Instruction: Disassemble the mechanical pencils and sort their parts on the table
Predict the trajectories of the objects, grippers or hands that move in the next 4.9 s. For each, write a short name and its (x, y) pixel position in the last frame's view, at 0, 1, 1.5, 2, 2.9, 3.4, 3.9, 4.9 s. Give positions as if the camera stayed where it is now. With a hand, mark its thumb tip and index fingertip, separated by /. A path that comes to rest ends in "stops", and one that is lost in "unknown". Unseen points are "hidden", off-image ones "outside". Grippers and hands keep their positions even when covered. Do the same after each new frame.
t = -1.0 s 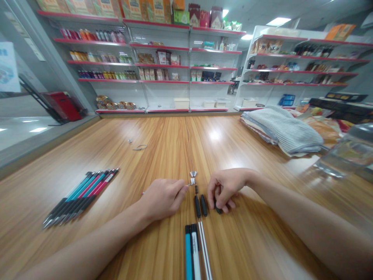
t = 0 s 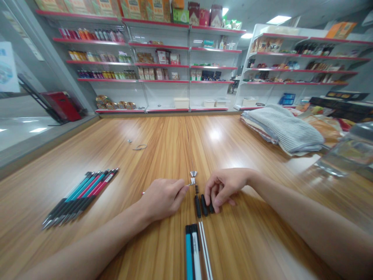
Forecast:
thin white refill tube: (189, 185) (193, 214) (194, 213) (193, 211) (188, 187) (190, 194) stops
left hand: (186, 189)/(179, 195) (188, 215)/(186, 217) (188, 215)/(186, 217) (188, 213)/(184, 215) (186, 192)/(181, 197) (187, 198)/(183, 201) unknown
right hand: (219, 207)/(210, 206) (218, 202)/(213, 206) (218, 202)/(214, 205) (217, 203)/(214, 204) (203, 184)/(204, 184) (207, 187)/(202, 187) (207, 186)/(201, 186) (202, 186)/(202, 185)

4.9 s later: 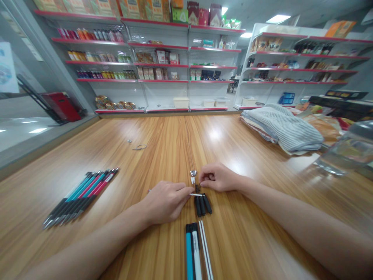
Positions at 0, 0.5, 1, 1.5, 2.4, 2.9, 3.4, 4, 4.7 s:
thin white refill tube: (191, 194) (190, 195) (190, 194) (190, 193) (190, 198) (190, 208) stops
left hand: (187, 198)/(193, 193) (187, 198)/(193, 192) (187, 198)/(194, 191) (188, 196)/(194, 190) (186, 200)/(192, 197) (186, 208)/(191, 207) stops
right hand: (202, 186)/(202, 184) (201, 186)/(200, 184) (201, 185)/(200, 184) (201, 186)/(200, 184) (210, 198)/(211, 194) (211, 206)/(210, 197) stops

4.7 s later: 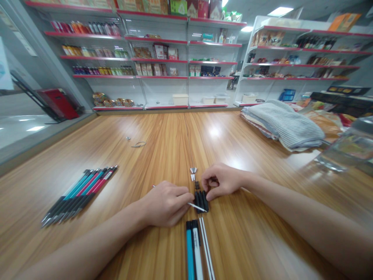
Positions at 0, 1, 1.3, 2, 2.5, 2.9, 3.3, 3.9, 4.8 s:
thin white refill tube: (191, 204) (195, 182) (209, 205) (219, 244) (219, 251) (224, 261) (221, 255) (215, 257) (214, 256)
left hand: (187, 204)/(190, 204) (186, 187)/(187, 186) (192, 197)/(196, 181) (185, 188)/(191, 176) stops
right hand: (209, 202)/(209, 193) (206, 184)/(212, 185) (226, 218)/(233, 221) (227, 245)/(233, 240) (225, 248)/(223, 237) (223, 252)/(215, 256) (228, 252)/(216, 257) (222, 249)/(220, 253) (220, 246)/(218, 254)

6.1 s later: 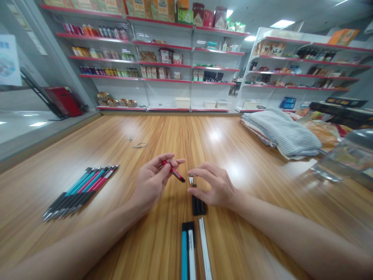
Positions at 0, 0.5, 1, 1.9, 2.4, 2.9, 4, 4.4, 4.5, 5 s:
red pencil barrel: (174, 173) (194, 172) (194, 170) (202, 169) (201, 172) (200, 172) (198, 179) (187, 191) (181, 198) (163, 245)
left hand: (172, 166)/(175, 158) (187, 176)/(191, 177) (189, 178)/(189, 183) (181, 178)/(189, 177) (177, 181)/(183, 186) (179, 183)/(189, 185) (185, 185)/(191, 176) (189, 191)/(194, 177) (185, 195)/(189, 183) (168, 222)/(171, 219)
right hand: (193, 189)/(191, 173) (202, 174)/(199, 167) (200, 168)/(197, 167) (205, 166)/(202, 167) (203, 168)/(201, 171) (202, 169)/(199, 171) (198, 183)/(193, 180) (195, 188)/(197, 189) (198, 183)/(199, 186) (201, 179)/(203, 184)

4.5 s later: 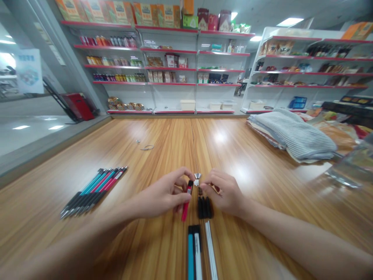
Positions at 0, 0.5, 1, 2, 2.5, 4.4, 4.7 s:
red pencil barrel: (187, 201) (169, 248) (180, 257) (184, 260) (183, 255) stops
bunch of teal and red mechanical pencils: (95, 191) (95, 191) (95, 191) (95, 191) (95, 191) (98, 191) (110, 189)
left hand: (191, 199)/(195, 186) (174, 225)/(177, 221) (187, 227)/(186, 228) (189, 228)/(187, 229) (181, 196)/(201, 190) (124, 180)/(109, 185) unknown
right hand: (204, 187)/(205, 190) (206, 182)/(208, 187) (206, 183)/(208, 189) (206, 183)/(208, 188) (202, 199)/(199, 191) (206, 187)/(207, 192) (206, 188)/(207, 192)

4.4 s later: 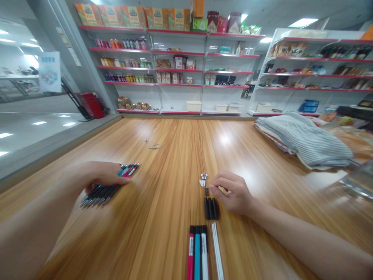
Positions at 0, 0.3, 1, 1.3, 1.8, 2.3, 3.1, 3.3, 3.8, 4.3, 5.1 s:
bunch of teal and red mechanical pencils: (111, 185) (122, 183) (151, 178) (154, 179) stops
white mechanical pencil with black grip: hidden hidden hidden hidden (142, 173) (159, 178) (200, 189) (200, 188) (199, 184) (199, 186) (197, 187)
right hand: (214, 187)/(215, 192) (213, 189)/(215, 192) (212, 189)/(215, 192) (212, 189)/(215, 193) (213, 189)/(215, 193) (213, 189)/(215, 194) (208, 195)/(212, 195) (207, 199)/(209, 194) (213, 184)/(214, 177) (212, 188)/(218, 193) (210, 188)/(219, 196)

